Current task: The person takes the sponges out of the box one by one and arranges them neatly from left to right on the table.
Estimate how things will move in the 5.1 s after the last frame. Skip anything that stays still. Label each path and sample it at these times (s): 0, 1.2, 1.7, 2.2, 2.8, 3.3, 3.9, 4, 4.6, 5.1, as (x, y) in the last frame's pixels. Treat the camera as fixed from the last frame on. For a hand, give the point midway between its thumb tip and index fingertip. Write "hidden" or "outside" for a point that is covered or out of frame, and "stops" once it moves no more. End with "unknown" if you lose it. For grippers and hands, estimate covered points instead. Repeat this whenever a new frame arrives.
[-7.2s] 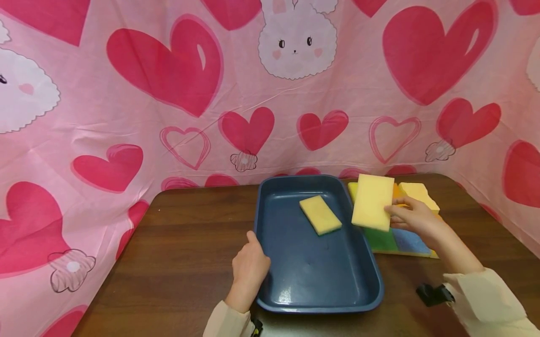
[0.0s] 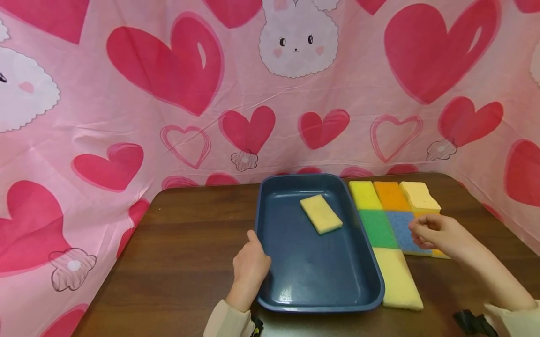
right hand: (414, 230) (356, 175) (333, 182) (320, 194) (313, 201) (315, 203) (320, 206) (322, 206) (322, 214) (322, 215)

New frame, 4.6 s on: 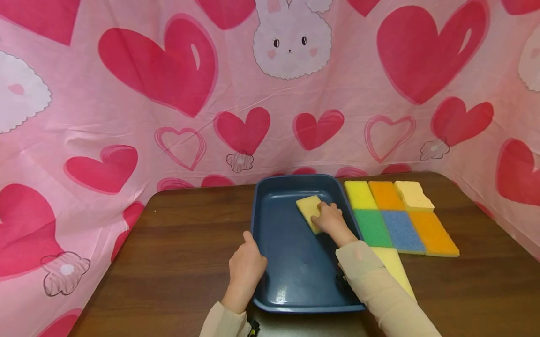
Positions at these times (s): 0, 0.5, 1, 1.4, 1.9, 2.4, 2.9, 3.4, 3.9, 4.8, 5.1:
right hand: (318, 214) (318, 215) (319, 215) (320, 214) (321, 219) (321, 216) (321, 211) (320, 209) (320, 206) (320, 201) (321, 200)

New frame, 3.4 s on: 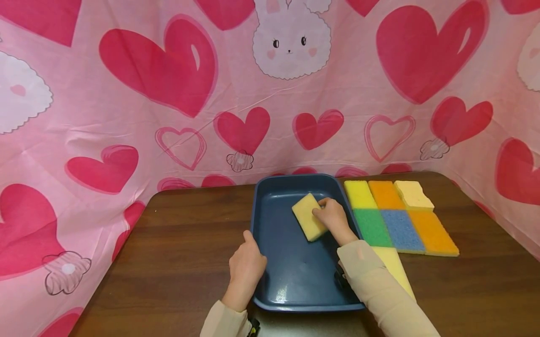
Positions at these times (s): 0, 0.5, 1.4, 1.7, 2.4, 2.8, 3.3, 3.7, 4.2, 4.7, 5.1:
pale yellow rectangular sponge: (310, 217) (309, 214) (309, 208) (310, 207) (311, 201) (310, 197) (308, 190) (308, 188) (324, 180) (341, 182) (356, 188)
right hand: (320, 208) (319, 206) (320, 200) (321, 199) (323, 195) (324, 191) (322, 185) (323, 182) (338, 174) (355, 175) (371, 182)

